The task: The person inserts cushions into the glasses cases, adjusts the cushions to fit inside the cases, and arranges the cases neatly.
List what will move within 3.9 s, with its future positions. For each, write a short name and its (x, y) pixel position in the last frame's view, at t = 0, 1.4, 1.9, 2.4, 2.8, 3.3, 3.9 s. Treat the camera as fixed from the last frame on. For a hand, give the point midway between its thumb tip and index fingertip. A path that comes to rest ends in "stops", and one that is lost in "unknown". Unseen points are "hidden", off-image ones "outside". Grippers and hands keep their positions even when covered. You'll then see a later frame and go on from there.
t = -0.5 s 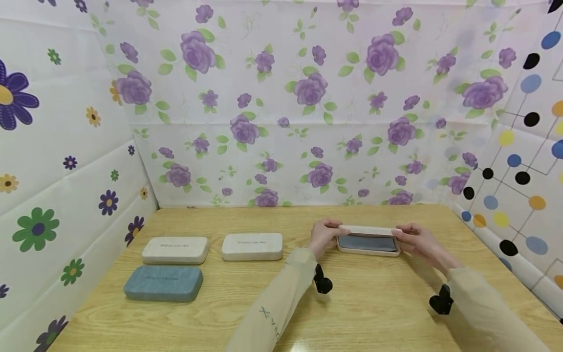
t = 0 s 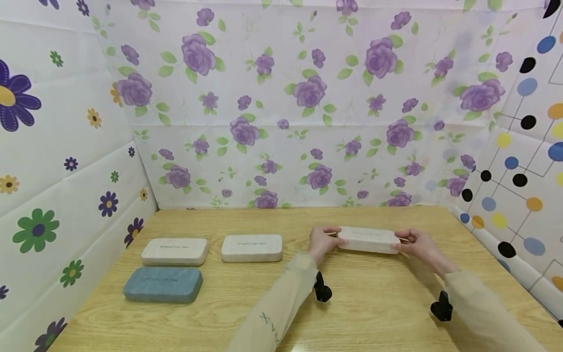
white glasses case: (368, 240) (352, 259) (327, 266) (307, 271) (280, 275) (259, 277) (256, 279)
left hand: (339, 234) (320, 253) (296, 262) (275, 269) (248, 271) (228, 273) (223, 271)
right hand: (388, 237) (371, 256) (350, 263) (329, 266) (303, 271) (285, 273) (281, 275)

